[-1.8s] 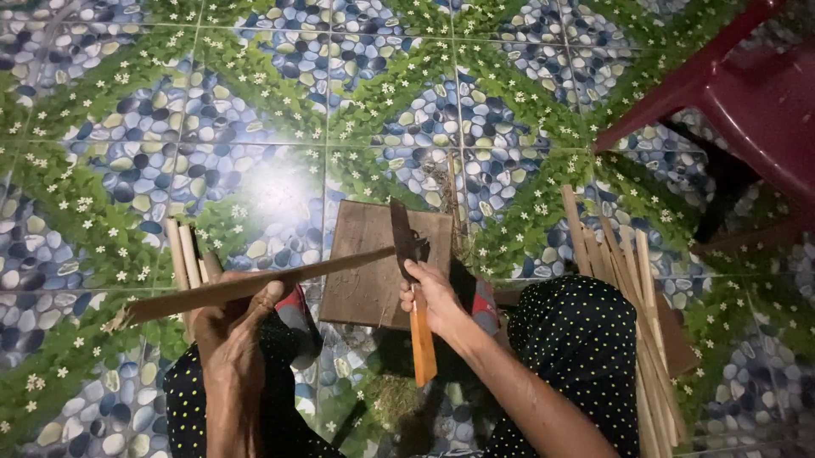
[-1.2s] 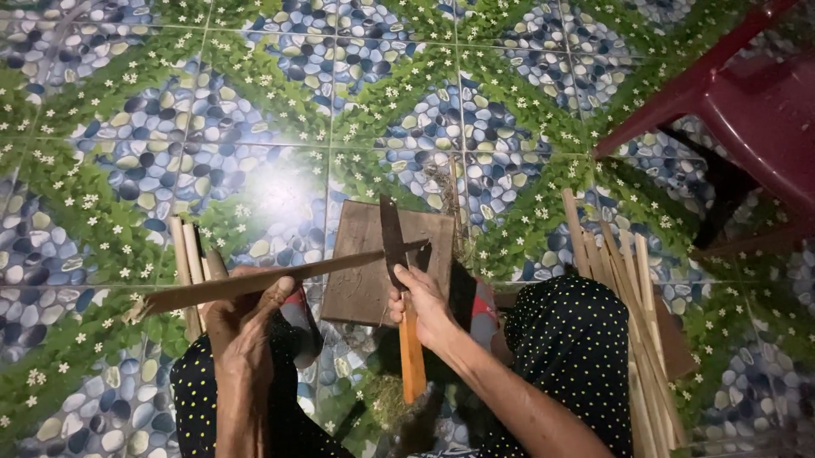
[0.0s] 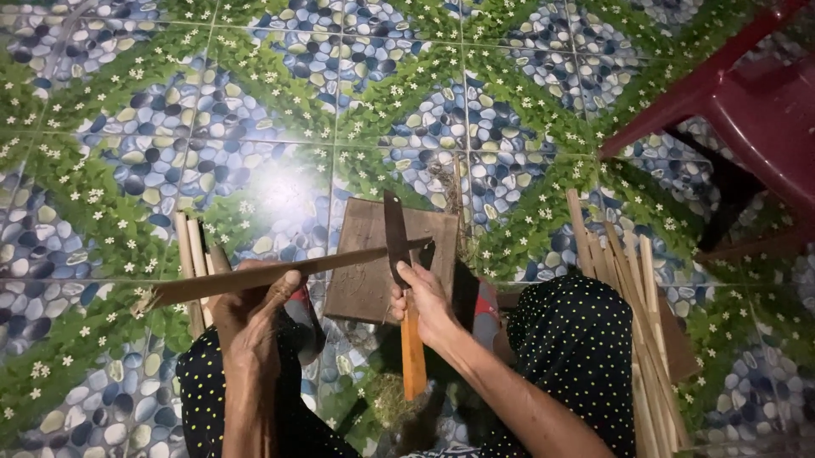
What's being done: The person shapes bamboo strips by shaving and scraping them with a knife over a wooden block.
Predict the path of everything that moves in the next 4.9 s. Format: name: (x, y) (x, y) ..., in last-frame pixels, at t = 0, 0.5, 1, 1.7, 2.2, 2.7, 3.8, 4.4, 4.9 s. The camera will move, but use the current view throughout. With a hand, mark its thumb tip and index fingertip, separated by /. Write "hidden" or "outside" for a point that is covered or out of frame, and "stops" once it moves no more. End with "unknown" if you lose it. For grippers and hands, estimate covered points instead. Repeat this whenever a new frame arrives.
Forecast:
knife with orange handle: (405, 290) (397, 293) (433, 282) (432, 290) (421, 294) (408, 299) (422, 293) (417, 288) (432, 280)
left hand: (296, 277)/(259, 255) (297, 272)/(281, 263) (292, 273)/(271, 261) (286, 270)/(264, 267) (288, 270)/(261, 269) (289, 270)/(263, 266) (286, 272)/(283, 257) (285, 269)/(268, 255) (294, 277)/(287, 260)
right hand: (395, 266)/(398, 273) (386, 271)/(385, 279) (426, 261)/(427, 272) (425, 266)/(428, 278) (413, 269)/(421, 280) (398, 275)/(407, 284) (413, 268)/(417, 268) (411, 267)/(412, 267) (426, 261)/(428, 268)

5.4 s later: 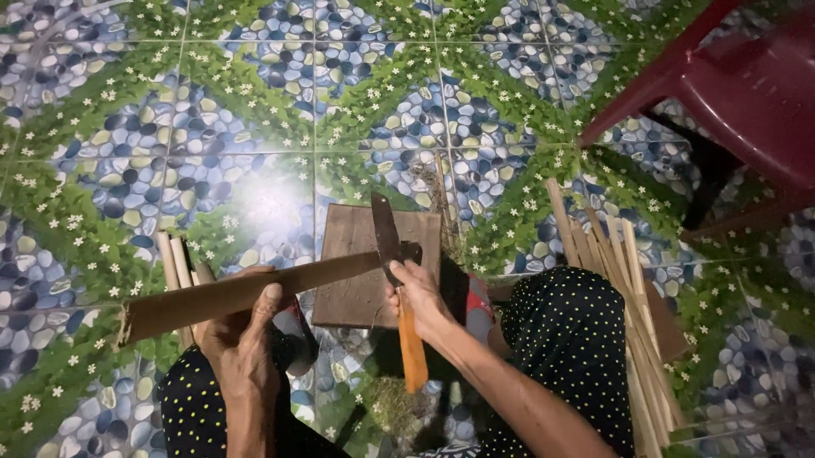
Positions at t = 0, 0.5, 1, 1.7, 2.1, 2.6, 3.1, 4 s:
knife with orange handle: (399, 288) (391, 291) (401, 292) (391, 295) (398, 291) (389, 296) (393, 297) (384, 306)
wide split bamboo strip: (267, 286) (273, 286) (270, 280) (293, 281) (290, 283) (290, 283) (278, 286) (275, 284)
left hand: (272, 286)/(266, 273) (273, 284)/(223, 262) (270, 284)/(264, 267) (246, 327)/(308, 302) (277, 322)/(287, 285) (302, 293)/(265, 272) (286, 284)/(254, 275) (278, 281)/(229, 269)
right hand: (387, 267)/(391, 273) (378, 274)/(378, 278) (389, 271)/(393, 280) (382, 272)/(379, 277) (388, 272)/(385, 275) (381, 278)/(377, 280) (386, 274)/(382, 278) (375, 284)/(375, 292)

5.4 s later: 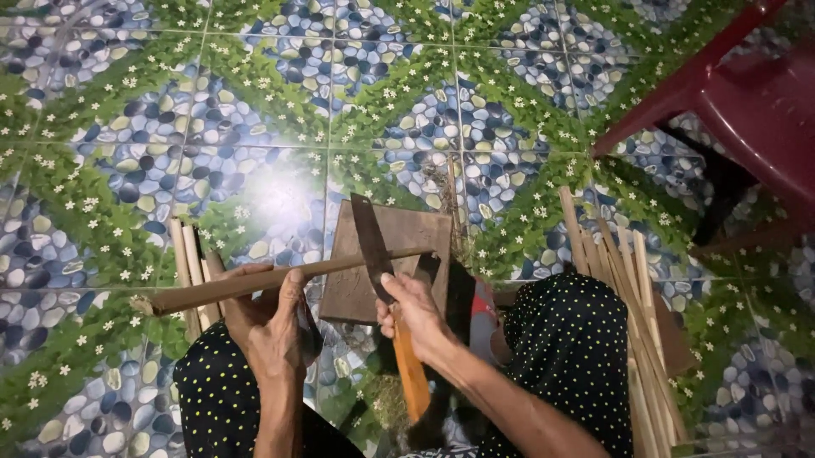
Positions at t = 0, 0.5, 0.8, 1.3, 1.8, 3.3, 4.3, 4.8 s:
knife with orange handle: (391, 303) (394, 300) (376, 308) (392, 306) (392, 311) (425, 279) (417, 268) (406, 268)
wide split bamboo strip: (289, 276) (286, 276) (288, 276) (280, 277) (287, 277) (342, 267) (329, 274) (316, 271)
left hand: (295, 269)/(261, 267) (291, 271)/(217, 251) (289, 271)/(210, 254) (288, 269)/(227, 256) (296, 268)/(265, 269) (380, 252)/(374, 254) (375, 261)/(352, 238) (354, 264)/(347, 248)
right hand: (381, 280)/(382, 286) (382, 279)/(383, 284) (371, 287)/(363, 282) (384, 281)/(388, 288) (381, 283)/(379, 288) (420, 259)/(415, 265) (409, 250)/(407, 258) (399, 249)/(396, 253)

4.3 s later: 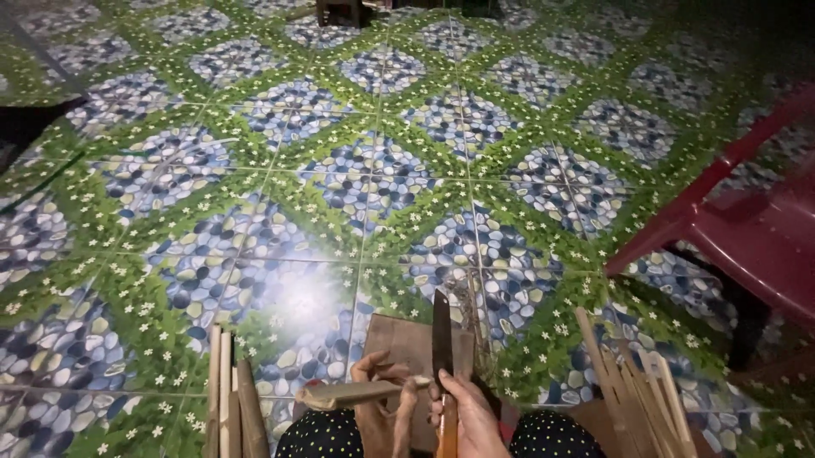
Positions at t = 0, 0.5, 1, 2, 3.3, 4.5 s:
knife with orange handle: (444, 388) (435, 388) (434, 400) (437, 409) (430, 449) outside
wide split bamboo strip: (367, 392) (354, 387) (334, 392) (349, 389) (367, 408) (377, 411)
left hand: (409, 381)/(388, 357) (389, 382)/(382, 366) (352, 398)/(354, 399) (353, 379)/(348, 373) (345, 418)/(350, 413) (360, 413)/(363, 415)
right hand: (437, 369)/(435, 378) (428, 368)/(425, 372) (424, 380)/(424, 381) (430, 389)/(430, 387) (414, 410)/(407, 424) (404, 426)/(398, 443)

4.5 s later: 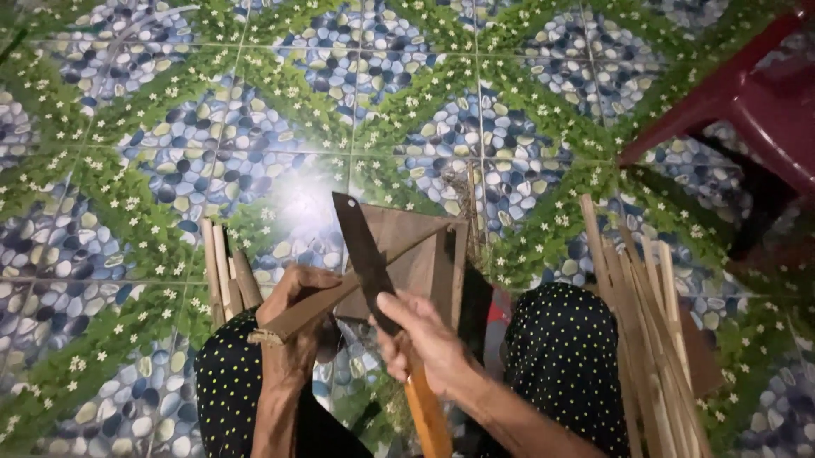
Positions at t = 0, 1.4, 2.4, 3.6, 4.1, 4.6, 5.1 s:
knife with orange handle: (395, 333) (416, 309) (400, 328) (403, 328) (386, 345) (392, 333) (368, 364)
wide split bamboo strip: (349, 285) (350, 283) (346, 283) (339, 281) stops
right hand: (382, 300)/(376, 316) (400, 280)/(393, 294) (385, 293)/(380, 313) (388, 300)/(379, 318) (375, 314)/(368, 329) (377, 310)/(368, 327) (362, 335)/(351, 346)

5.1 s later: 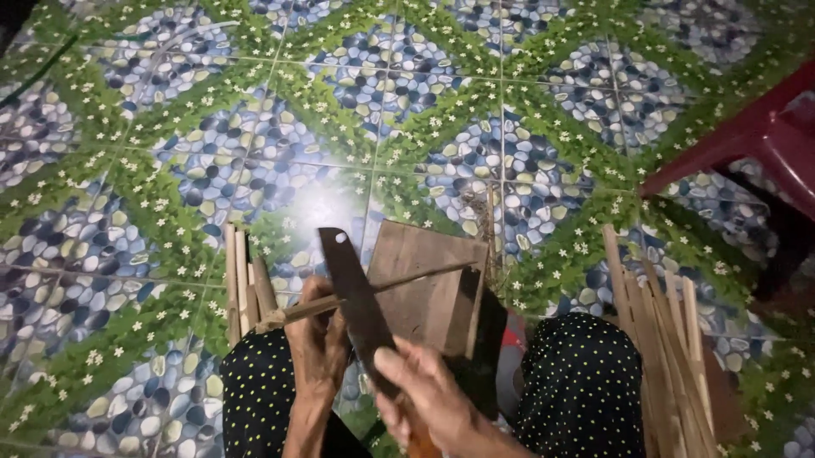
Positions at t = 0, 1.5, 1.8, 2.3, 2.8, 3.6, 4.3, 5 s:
knife with orange handle: (388, 382) (369, 390) (400, 354) (436, 328) (443, 315) (436, 318) (430, 321) (414, 316)
wide split bamboo strip: (363, 293) (385, 292) (372, 291) (355, 289) (325, 285) (306, 287) (328, 300) (343, 322)
left hand: (349, 295)/(350, 303) (378, 302)/(367, 309) (351, 292)/(351, 301) (332, 294)/(324, 277) (308, 286)/(300, 270) (286, 277)/(278, 265) (321, 287)/(312, 290) (356, 305)/(353, 308)
right hand: (385, 352)/(372, 362) (360, 356)/(331, 345) (395, 337)/(383, 355) (430, 296)/(418, 307) (439, 286)/(443, 285) (427, 295)/(425, 293) (418, 298)/(417, 298) (401, 295)/(406, 288)

